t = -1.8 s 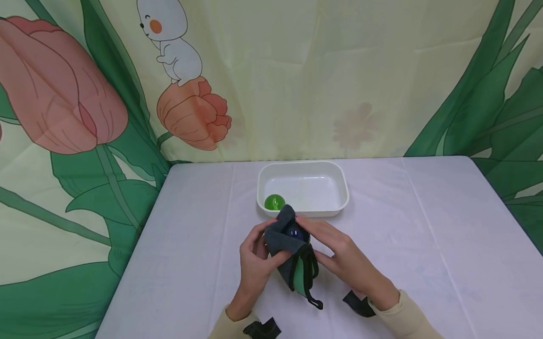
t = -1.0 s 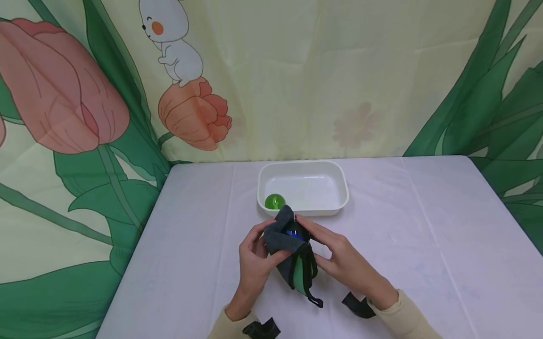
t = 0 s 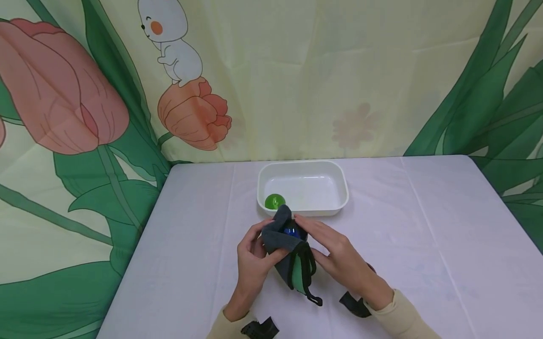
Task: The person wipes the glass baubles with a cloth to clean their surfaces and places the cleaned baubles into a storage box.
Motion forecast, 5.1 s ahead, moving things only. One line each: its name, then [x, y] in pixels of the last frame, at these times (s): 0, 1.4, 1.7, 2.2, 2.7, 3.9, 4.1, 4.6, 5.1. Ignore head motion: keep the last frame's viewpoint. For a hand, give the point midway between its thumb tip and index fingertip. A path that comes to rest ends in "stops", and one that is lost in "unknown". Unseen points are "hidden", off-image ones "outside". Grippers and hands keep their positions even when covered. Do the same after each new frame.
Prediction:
left hand: [283, 234] [288, 239] [289, 239] [294, 237] stops
right hand: [304, 236] [308, 243] [308, 240] [310, 239] [307, 243] [306, 247] [308, 244] [305, 247] [308, 239]

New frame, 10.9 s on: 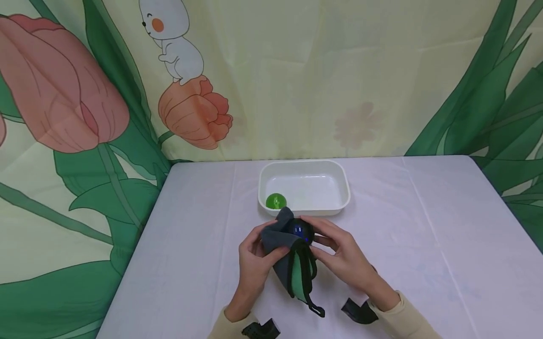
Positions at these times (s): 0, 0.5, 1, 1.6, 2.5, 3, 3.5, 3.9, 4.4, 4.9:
gray and green cleaning cloth: [288, 255] [281, 255] [277, 257] [275, 259] stops
blue glass ball: [300, 232] [307, 216] [305, 200] [302, 197] [299, 195] [301, 194] [302, 194] [299, 201] stops
left hand: [285, 235] [278, 238] [274, 241] [273, 244] stops
right hand: [307, 233] [313, 217] [310, 202] [306, 197] [302, 195] [302, 196] [304, 193] [313, 191] [324, 205] [339, 229]

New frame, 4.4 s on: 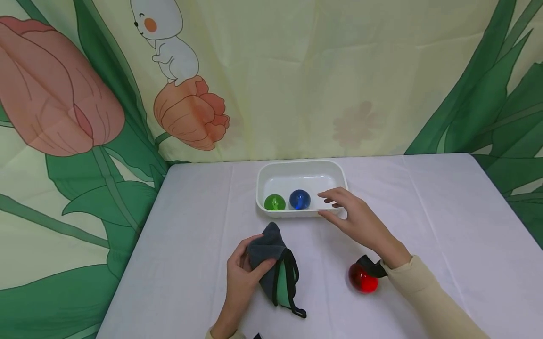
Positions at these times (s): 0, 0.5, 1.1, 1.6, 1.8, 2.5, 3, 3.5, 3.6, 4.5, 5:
gray and green cleaning cloth: [274, 263] [274, 264] [273, 265] [274, 266] [274, 266] [271, 265] [276, 263] [290, 261] [293, 258] [306, 249] [303, 246]
red glass ball: [363, 278] [363, 278] [363, 278] [363, 278] [363, 278] [360, 273] [349, 260] [335, 244] [331, 238] [317, 226] [309, 225]
left hand: [272, 249] [272, 251] [272, 251] [272, 252] [271, 252] [269, 251] [275, 248] [290, 244] [293, 241] [308, 234] [301, 228]
right hand: [322, 207] [337, 232] [347, 259] [351, 270] [351, 275] [350, 275] [340, 259] [326, 242] [323, 237] [313, 223] [316, 224]

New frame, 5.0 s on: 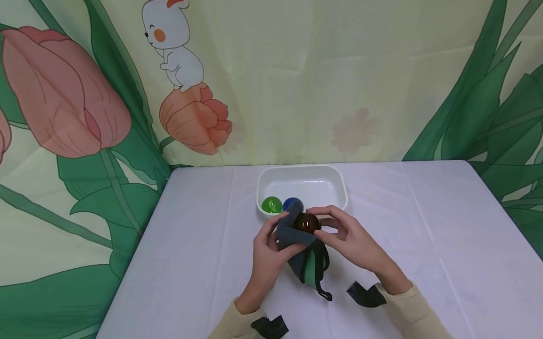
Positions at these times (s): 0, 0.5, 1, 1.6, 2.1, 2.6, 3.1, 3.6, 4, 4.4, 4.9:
red glass ball: [307, 225] [304, 226] [300, 227] [298, 227] stops
right hand: [315, 225] [314, 230] [312, 231] [310, 229] [305, 236] [308, 230] [306, 237] stops

